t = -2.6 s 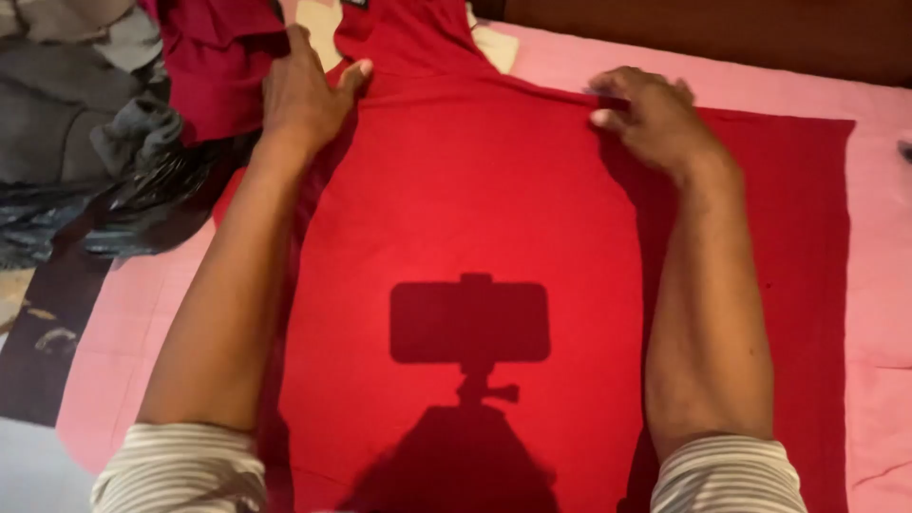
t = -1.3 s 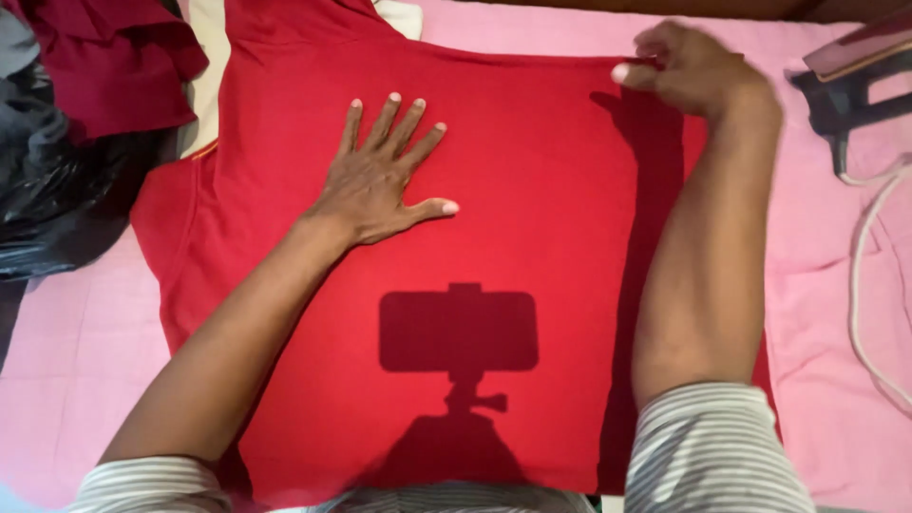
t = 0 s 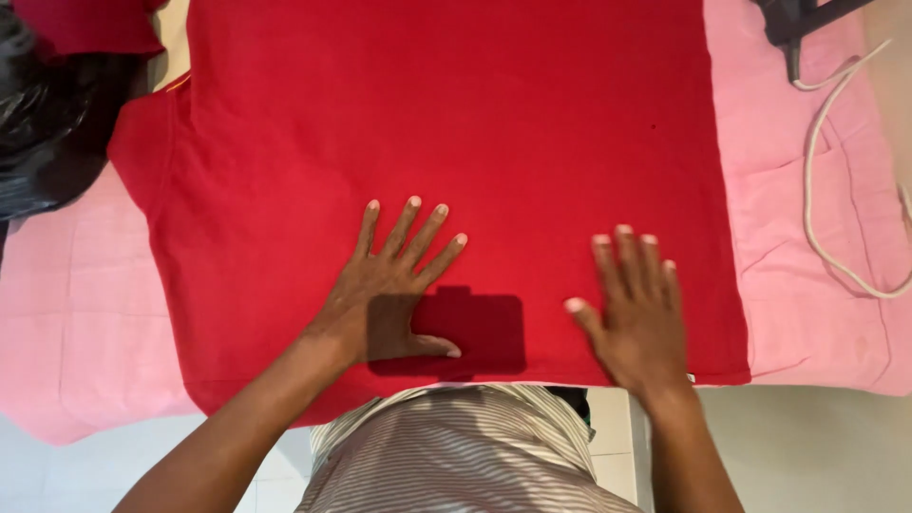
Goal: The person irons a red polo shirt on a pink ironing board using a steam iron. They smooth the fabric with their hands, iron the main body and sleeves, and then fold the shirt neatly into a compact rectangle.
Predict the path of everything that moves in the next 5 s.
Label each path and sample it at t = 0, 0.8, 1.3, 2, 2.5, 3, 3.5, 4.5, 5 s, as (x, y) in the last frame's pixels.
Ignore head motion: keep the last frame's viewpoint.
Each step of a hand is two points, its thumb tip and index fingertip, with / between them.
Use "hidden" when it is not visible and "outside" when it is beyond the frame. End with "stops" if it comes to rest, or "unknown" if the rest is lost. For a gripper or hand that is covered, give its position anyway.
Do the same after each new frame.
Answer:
gray and silver steam iron: (805, 14) (805, 14) (805, 14) outside (576, 59) (548, 42) (541, 47) (333, 28) (508, 50)
left hand: (452, 366)/(461, 239) (465, 369)/(488, 252) (468, 369)/(485, 250) (432, 217)/(415, 116) (388, 138)/(356, 62) (388, 144)/(354, 66) (318, 82)/(272, 31) (224, 71)/(143, 23) (217, 72)/(135, 20)
right hand: (570, 305)/(597, 240) (599, 242)/(623, 182) (663, 152)/(697, 121) outside (564, 58)/outside (528, 39)/outside (524, 47)/(541, 8) (298, 19)/outside (482, 31)/outside

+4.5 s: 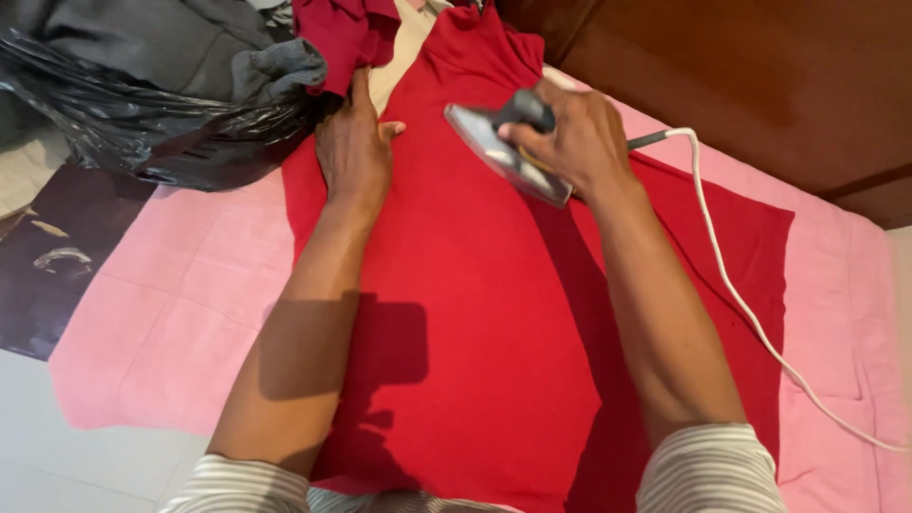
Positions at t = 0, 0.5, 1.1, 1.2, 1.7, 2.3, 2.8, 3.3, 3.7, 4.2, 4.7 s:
gray and silver steam iron: (520, 143) (645, 215) (742, 278) (695, 279) (549, 317) (597, 340) (616, 367) (641, 405) (616, 438) (697, 483) (491, 417)
left hand: (402, 129)/(365, 71) (398, 128)/(367, 69) (400, 118)/(371, 65) (398, 118)/(374, 61) (508, 200)/(505, 151) (532, 264)/(541, 218) (529, 260)/(533, 215) (507, 391)/(515, 309) (494, 386)/(506, 318) (431, 402)/(426, 323) (341, 349)/(277, 285)
right hand: (506, 130)/(531, 115) (634, 195)/(665, 178) (735, 256)/(774, 253) (686, 265)/(717, 247) (528, 330)/(553, 298) (579, 351)/(603, 327) (596, 370)/(625, 350) (620, 418)/(649, 396) (590, 466)/(614, 435) (691, 490)/(741, 493) (455, 434)/(483, 394)

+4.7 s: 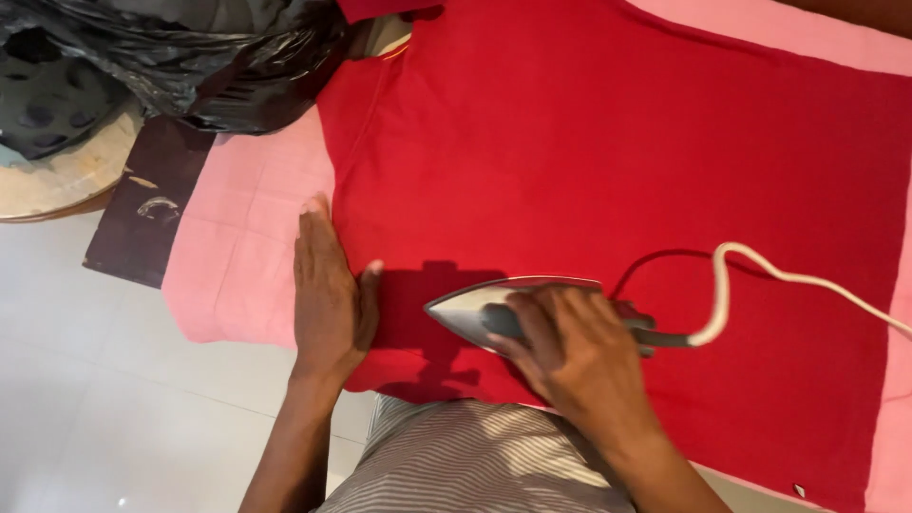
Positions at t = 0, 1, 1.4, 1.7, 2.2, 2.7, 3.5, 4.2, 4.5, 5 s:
gray and silver steam iron: (524, 316) (487, 254) (502, 249) (502, 249) (502, 249) (498, 265) (759, 410) (748, 385) (694, 320) (792, 225)
left hand: (379, 260)/(317, 206) (365, 223)/(316, 181) (452, 302)/(414, 239) (457, 305)/(397, 232) (418, 293)/(390, 228) (411, 316)/(370, 224) (540, 336)/(532, 250) (563, 337)/(572, 251) stops
right hand: (490, 333)/(514, 294) (464, 268)/(460, 216) (478, 322)/(483, 322) (465, 318)/(477, 319) (464, 365)/(440, 362) (526, 261)/(482, 240) (819, 446)/(790, 395) (728, 399)/(784, 382) (677, 321)/(721, 318) (794, 206)/(850, 215)

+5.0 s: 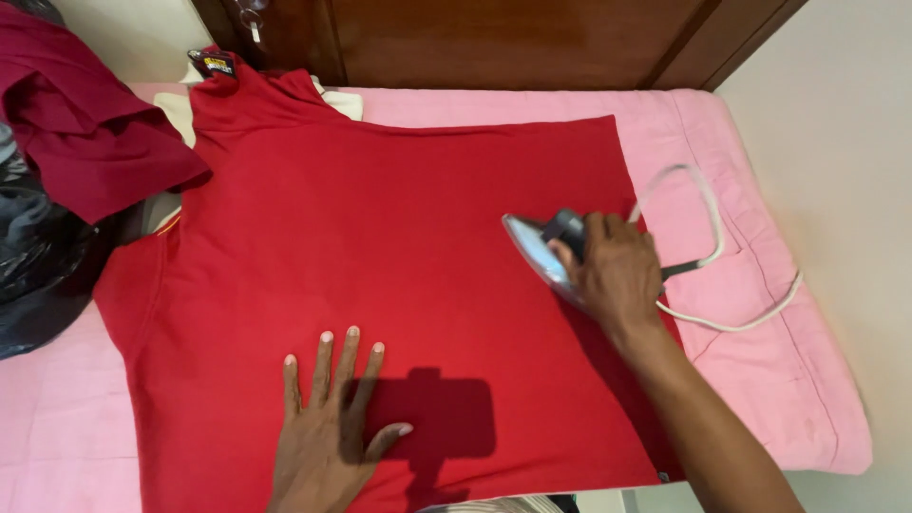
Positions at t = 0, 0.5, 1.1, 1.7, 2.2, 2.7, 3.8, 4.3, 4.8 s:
gray and silver steam iron: (563, 254) (585, 216) (467, 198) (588, 187) (411, 276) (452, 314) (522, 324) stops
left hand: (411, 425)/(378, 347) (409, 423)/(375, 344) (409, 421)/(377, 347) (411, 422)/(379, 346) (313, 405)/(266, 339) (347, 414)/(307, 340) (323, 453)/(320, 459) (287, 424)/(289, 441) (249, 435)/(259, 454)
right hand: (553, 241)/(591, 235) (571, 208)/(600, 184) (449, 186)/(474, 158) (574, 167)/(618, 156) (407, 285)/(416, 252) (444, 325)/(466, 294) (479, 363)/(494, 298) (370, 460)/(363, 398) (338, 491)/(322, 424)

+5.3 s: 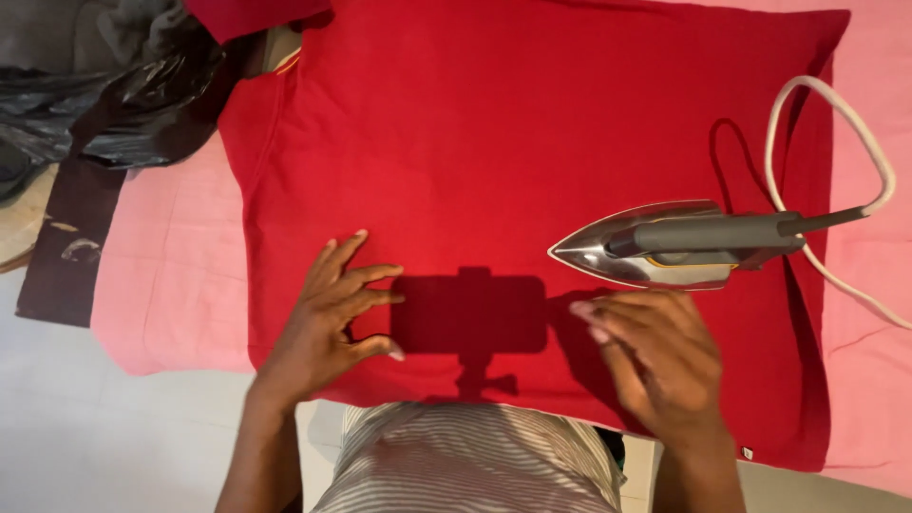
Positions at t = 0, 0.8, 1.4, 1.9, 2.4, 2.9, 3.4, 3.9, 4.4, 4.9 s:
gray and silver steam iron: (660, 245) (660, 245) (660, 245) (673, 272) (758, 334) (826, 335) outside outside outside outside
left hand: (407, 351)/(406, 304) (385, 362)/(379, 345) (409, 361)/(401, 351) (532, 355)/(522, 242) (529, 353)/(529, 246) (534, 356)/(532, 246) (526, 351)/(529, 244) (523, 348)/(526, 242) stops
right hand: (590, 323)/(578, 315) (595, 294)/(593, 290) (654, 285)/(719, 220) (621, 299)/(672, 269) (725, 372)/(761, 347) (823, 343)/(896, 351) outside outside outside (769, 172)/(818, 123)

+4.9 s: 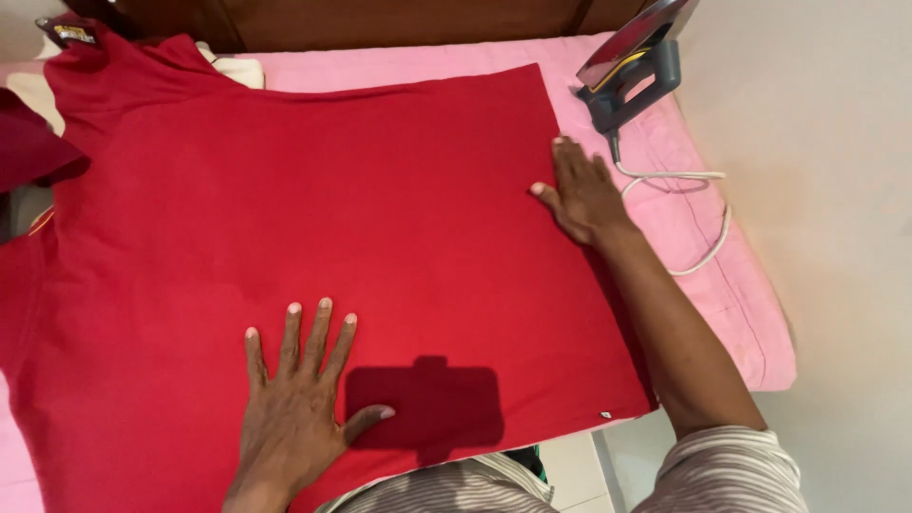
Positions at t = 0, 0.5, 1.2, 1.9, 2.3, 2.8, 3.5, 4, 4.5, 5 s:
red polo shirt: (314, 271) (314, 271) (314, 271) (314, 271) (314, 271) (348, 285) (337, 252) (328, 244) (317, 244) (317, 244)
left hand: (392, 412)/(350, 317) (396, 413)/(353, 317) (200, 428)/(122, 374) (265, 490)/(207, 417) (325, 496)/(307, 462) outside/(259, 476) (143, 335)/(133, 299) (114, 397)/(61, 325) (131, 388)/(100, 384) (216, 407)/(279, 331)
right hand: (533, 186)/(551, 142) (557, 258)/(568, 205) (540, 335)/(571, 288) (434, 395)/(435, 321) (385, 462)/(366, 442) (447, 425)/(446, 423) (625, 277)/(617, 264) (622, 234)/(623, 257) (543, 286)/(563, 259) (537, 306)/(494, 272)

